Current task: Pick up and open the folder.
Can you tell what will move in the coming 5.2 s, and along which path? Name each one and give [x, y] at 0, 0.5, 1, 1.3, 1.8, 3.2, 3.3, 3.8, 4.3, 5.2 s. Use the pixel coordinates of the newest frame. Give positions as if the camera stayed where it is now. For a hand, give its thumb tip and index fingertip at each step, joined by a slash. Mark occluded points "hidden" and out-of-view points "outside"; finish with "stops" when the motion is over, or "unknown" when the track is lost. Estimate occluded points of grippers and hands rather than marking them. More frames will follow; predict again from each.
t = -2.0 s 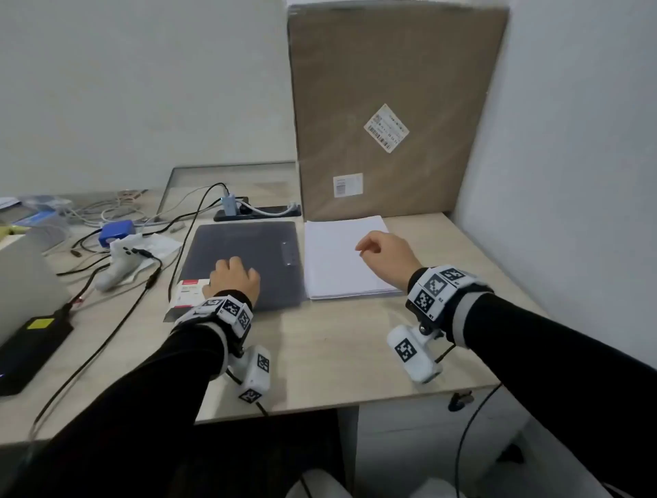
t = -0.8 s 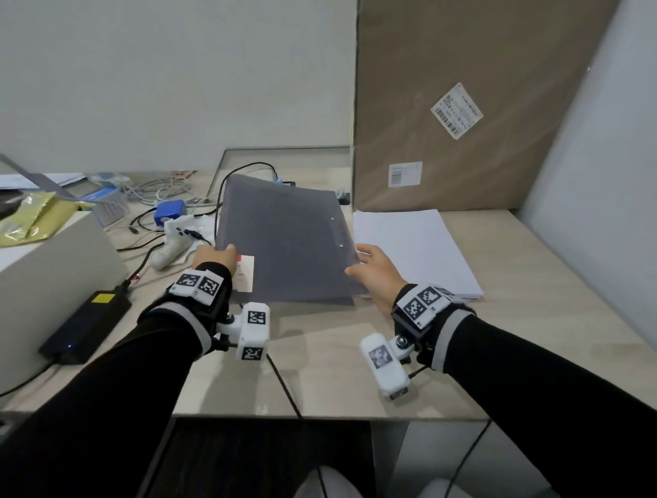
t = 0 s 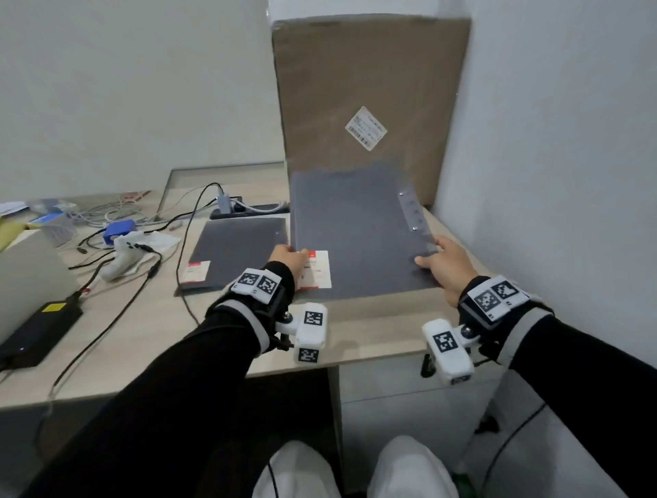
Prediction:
gray translucent clip folder: [359, 234] [446, 298] [461, 298] [455, 308] [365, 313] [415, 365] [417, 365] [415, 370] [416, 375] [409, 381]
left hand: [306, 252]/[308, 256] [405, 318]/[386, 307] [413, 318]/[395, 312] [420, 213]/[412, 232] [275, 255]/[292, 262] [299, 356]/[298, 315] [295, 363]/[299, 319] [299, 370]/[298, 318] [302, 311]/[304, 321] [284, 320]/[280, 315]
right hand: [419, 263]/[414, 241] [517, 325]/[511, 311] [535, 291]/[518, 274] [491, 205]/[450, 210] [356, 290]/[352, 272] [392, 351]/[388, 305] [384, 359]/[380, 307] [382, 364]/[378, 313] [373, 367]/[373, 315] [361, 375]/[365, 320]

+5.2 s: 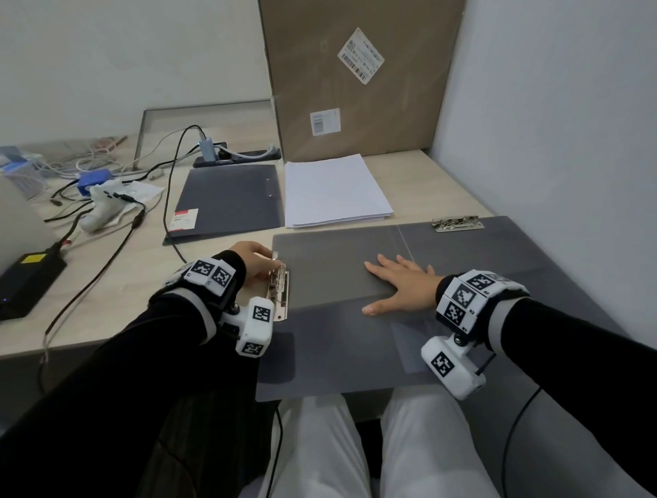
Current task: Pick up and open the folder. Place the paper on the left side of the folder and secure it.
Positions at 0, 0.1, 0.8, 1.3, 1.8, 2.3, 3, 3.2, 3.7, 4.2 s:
gray translucent clip folder: [411, 316] [410, 318] [397, 315] [394, 316] [394, 317] [393, 318] [392, 315] [391, 316] [384, 311] [382, 307]
sheaf of white paper: [334, 190] [334, 190] [334, 190] [334, 190] [334, 190] [334, 190] [334, 190] [334, 190] [334, 190] [337, 171]
left hand: [282, 264]/[276, 259] [279, 265]/[274, 260] [363, 248]/[358, 237] [382, 266]/[370, 236] [382, 264]/[370, 235] [382, 264]/[370, 235] [382, 263]/[370, 235] [382, 263]/[370, 235] [370, 252]/[356, 230] [309, 207]/[294, 199]
right hand: [363, 312]/[364, 262] [360, 313]/[364, 263] [408, 250]/[408, 229] [398, 250]/[402, 219] [398, 243]/[399, 224] [412, 241]/[397, 232] [459, 200]/[456, 203] [476, 224]/[467, 217] [449, 214]/[445, 197] [381, 204]/[382, 199]

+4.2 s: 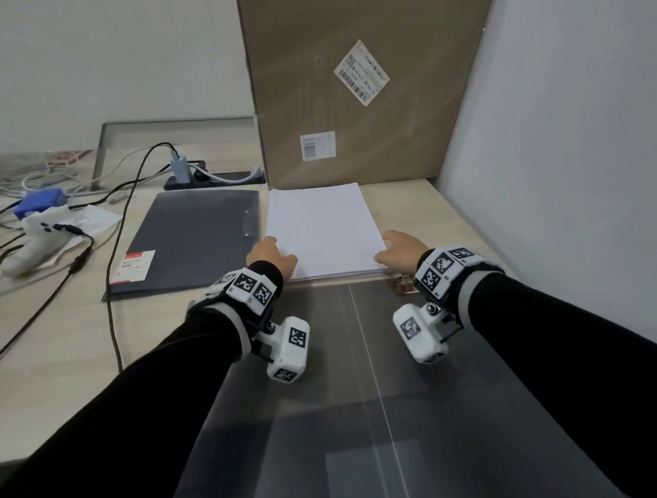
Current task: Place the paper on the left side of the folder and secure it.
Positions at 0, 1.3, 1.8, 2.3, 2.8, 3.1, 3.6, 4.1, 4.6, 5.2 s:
gray translucent clip folder: [372, 385] [372, 385] [372, 385] [372, 385] [372, 385] [372, 385] [421, 381] [437, 386] [435, 396] [439, 398]
sheaf of white paper: [323, 230] [320, 227] [329, 191] [327, 211] [322, 218] [334, 297] [299, 370] [327, 365] [315, 388] [318, 394]
left hand: [291, 258]/[274, 242] [281, 230]/[286, 233] [264, 233]/[273, 221] [274, 261]/[263, 238] [269, 281]/[268, 264] [193, 313]/[201, 293] [197, 348]/[203, 327] [223, 350]/[238, 334] [235, 360]/[250, 352] [259, 369]/[256, 329]
right hand: [379, 257]/[381, 247] [355, 253]/[377, 241] [381, 210]/[378, 219] [377, 252]/[370, 237] [379, 247]/[373, 245] [390, 300]/[393, 296] [354, 368]/[363, 357] [380, 376]/[390, 368] [369, 391]/[380, 382] [368, 398]/[380, 386]

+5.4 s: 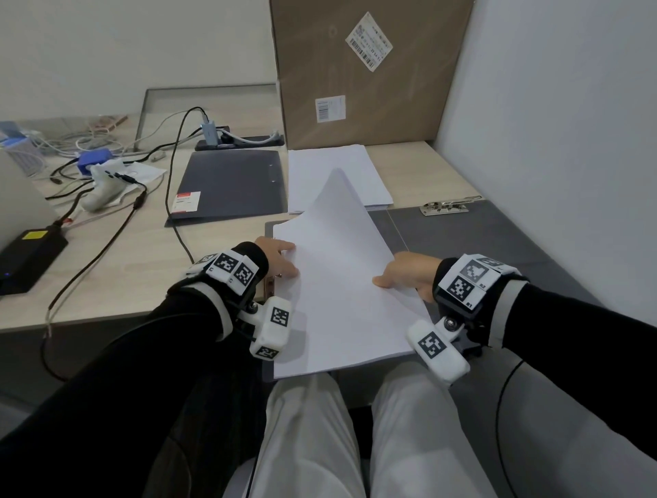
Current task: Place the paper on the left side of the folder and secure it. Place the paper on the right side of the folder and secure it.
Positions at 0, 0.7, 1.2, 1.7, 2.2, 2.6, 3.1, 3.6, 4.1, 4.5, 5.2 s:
gray translucent clip folder: [426, 287] [420, 282] [420, 282] [421, 279] [420, 280] [418, 282] [420, 282] [421, 275] stops
sheaf of white paper: [326, 169] [326, 169] [326, 169] [326, 169] [326, 169] [326, 169] [326, 169] [326, 169] [326, 169] [348, 96] [352, 93]
left hand: [298, 270]/[290, 245] [297, 269]/[290, 244] [295, 262]/[283, 233] [270, 233]/[279, 236] [268, 244]/[269, 239] [279, 272]/[280, 261] [279, 298]/[272, 265] [277, 248]/[273, 239] [300, 197]/[292, 193] [307, 197]/[303, 191] [307, 184]/[304, 195]
right hand: [378, 279]/[386, 279] [349, 277]/[362, 224] [326, 294]/[335, 241] [325, 293]/[336, 240] [325, 292]/[336, 240] [325, 292]/[336, 240] [324, 292]/[335, 240] [341, 240]/[345, 233] [387, 191]/[400, 177] [367, 196]/[380, 185] [378, 194]/[380, 193]

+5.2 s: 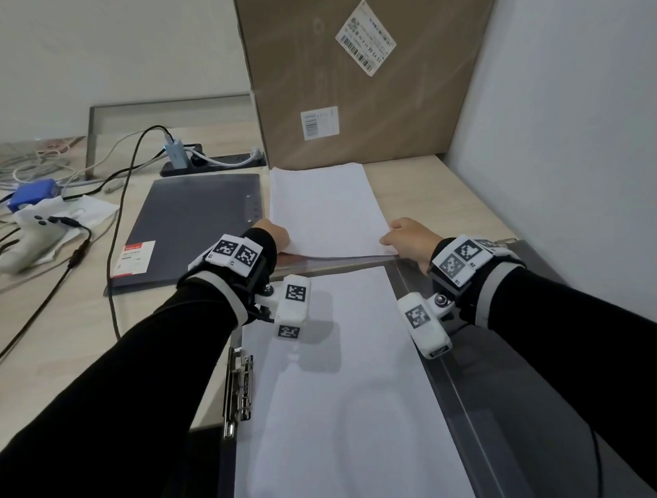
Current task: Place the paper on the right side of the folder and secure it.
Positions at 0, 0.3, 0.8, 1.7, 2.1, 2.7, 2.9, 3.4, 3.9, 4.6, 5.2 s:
gray translucent clip folder: [441, 370] [441, 370] [441, 370] [441, 370] [441, 370] [439, 377] [424, 379] [401, 387] stops
sheaf of white paper: [326, 211] [329, 187] [351, 151] [357, 204] [398, 191] [528, 314] [512, 318] [478, 318] [501, 386] [503, 381] [490, 365]
left hand: [290, 232]/[287, 242] [276, 236]/[275, 221] [291, 234]/[280, 212] [313, 267]/[309, 254] [326, 267]/[317, 252] [439, 350]/[426, 304] [423, 359]/[416, 306] [402, 305]/[401, 316] [416, 358]/[408, 346] [409, 352]/[418, 359] [398, 323]/[383, 294]
right hand: [382, 240]/[384, 235] [379, 212]/[384, 223] [401, 200]/[393, 185] [396, 286]/[395, 262] [445, 254]/[440, 244] [593, 359]/[599, 353] [576, 363]/[573, 356] [533, 362]/[517, 343] [592, 380]/[594, 379] [582, 372]/[588, 369] [576, 356]/[579, 357]

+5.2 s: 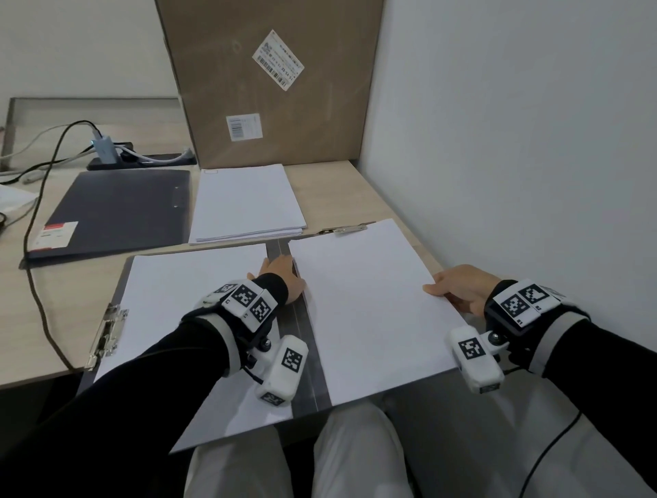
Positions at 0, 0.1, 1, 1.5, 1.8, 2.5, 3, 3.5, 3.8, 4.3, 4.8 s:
sheaf of white paper: [368, 306] [366, 305] [364, 306] [362, 307] [362, 306] [373, 308] [370, 315] [368, 324] stops
left hand: [300, 280]/[291, 261] [304, 280]/[291, 262] [304, 282]/[289, 262] [304, 279]/[289, 268] [306, 278]/[289, 263] [302, 254]/[293, 234] [336, 227]/[338, 215] [360, 226]/[362, 215] [365, 217]/[366, 206] [328, 204]/[331, 213] [306, 227]/[313, 222]
right hand: [424, 292]/[426, 293] [423, 292]/[425, 290] [425, 291]/[421, 286] [419, 287]/[415, 279] [423, 285]/[418, 276] [429, 282]/[428, 262] [355, 272]/[375, 233] [355, 280]/[374, 242] stops

